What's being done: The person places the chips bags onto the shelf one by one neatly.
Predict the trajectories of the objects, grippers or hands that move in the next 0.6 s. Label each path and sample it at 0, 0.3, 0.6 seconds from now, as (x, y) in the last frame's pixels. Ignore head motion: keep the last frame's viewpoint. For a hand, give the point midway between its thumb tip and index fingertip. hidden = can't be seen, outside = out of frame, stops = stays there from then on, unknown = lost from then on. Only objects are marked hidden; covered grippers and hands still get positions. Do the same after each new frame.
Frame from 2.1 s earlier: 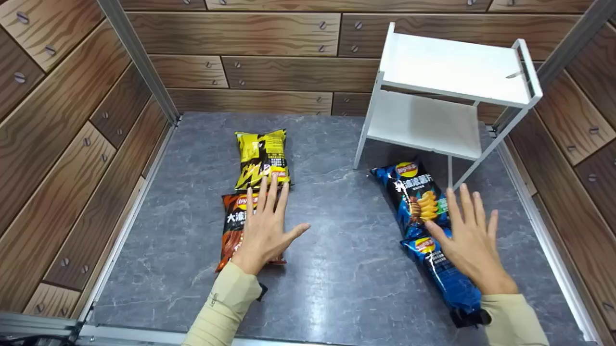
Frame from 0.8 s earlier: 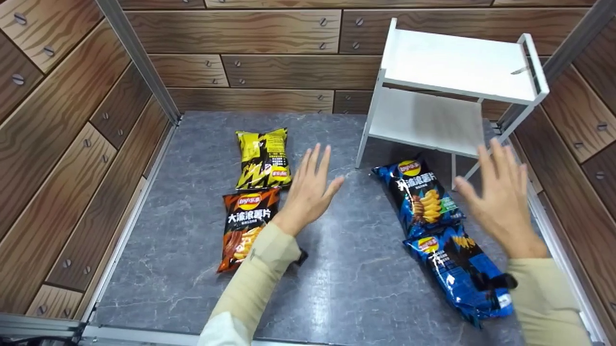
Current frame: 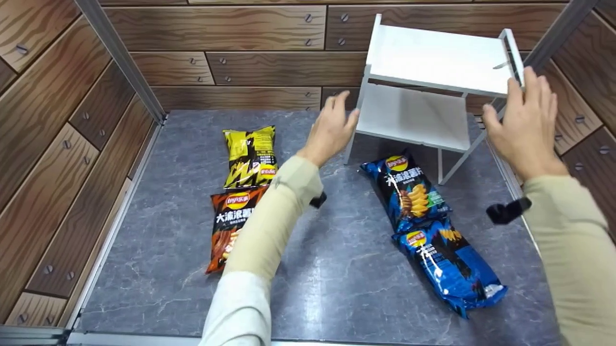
left hand: (361, 107) (368, 85) (383, 73)
right hand: (504, 98) (514, 90) (515, 90)

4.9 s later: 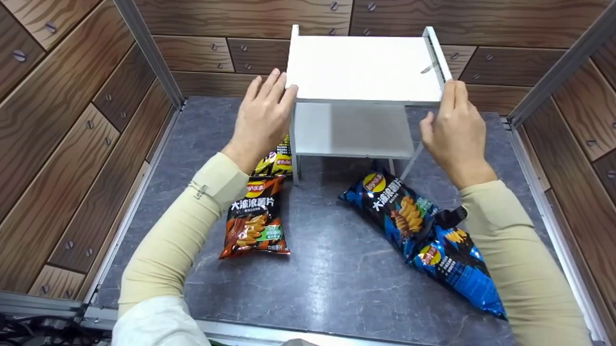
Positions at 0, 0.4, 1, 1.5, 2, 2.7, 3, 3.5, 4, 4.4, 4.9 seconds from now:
blue and black chips bag: (460, 268) (460, 268) (460, 268) (460, 268) (460, 268) (462, 265) (463, 265) (468, 257) (470, 248) (479, 250) (470, 251)

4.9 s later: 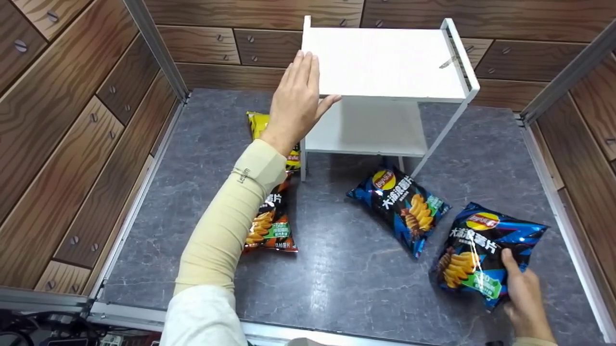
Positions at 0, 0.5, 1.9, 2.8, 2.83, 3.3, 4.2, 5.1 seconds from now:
blue and black chips bag: (484, 253) (477, 258) (479, 259) (476, 256) (477, 256) (477, 255) (485, 251) (505, 230)
right hand: (503, 254) (494, 263) (463, 276) (464, 276) (464, 275) (466, 275) (488, 269) (520, 250)

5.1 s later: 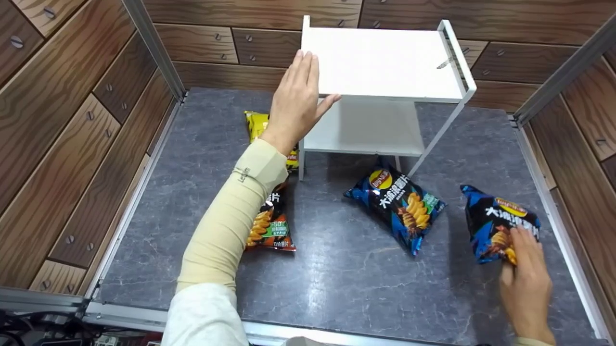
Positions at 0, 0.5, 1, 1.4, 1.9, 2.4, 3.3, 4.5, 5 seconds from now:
blue and black chips bag: (500, 228) (513, 191) (533, 153) (539, 119) (486, 84) (409, 67) (357, 53) (348, 48) (348, 49)
right hand: (515, 247) (531, 213) (555, 171) (561, 139) (512, 101) (431, 77) (364, 79) (349, 79) (379, 90)

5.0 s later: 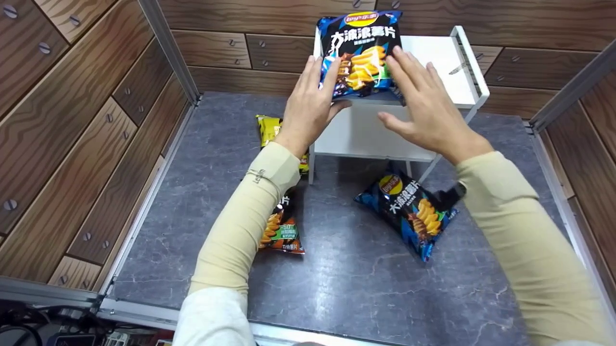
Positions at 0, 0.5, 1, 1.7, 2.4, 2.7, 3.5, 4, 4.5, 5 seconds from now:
blue and black chips bag: (408, 210) (408, 210) (408, 210) (408, 210) (406, 209) (399, 209) (394, 211) (393, 212) (395, 213) (402, 211)
right hand: (390, 95) (418, 123) (432, 164) (430, 213) (424, 229) (412, 230) (397, 232) (402, 230) (415, 229) (422, 227)

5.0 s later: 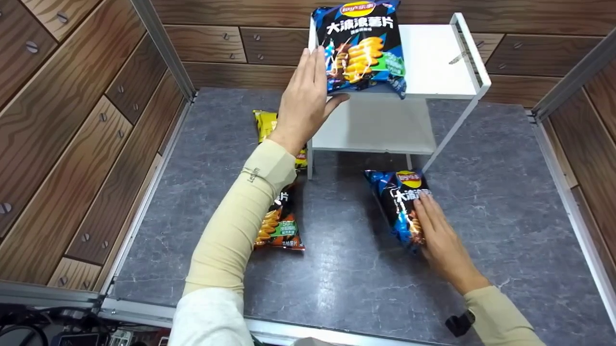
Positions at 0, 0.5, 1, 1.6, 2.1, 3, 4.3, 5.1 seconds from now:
blue and black chips bag: (402, 207) (411, 198) (415, 197) (435, 176) (448, 154) (459, 52) (434, 45) (433, 46)
right hand: (423, 221) (432, 214) (438, 215) (466, 196) (482, 175) (488, 73) (429, 68) (426, 74)

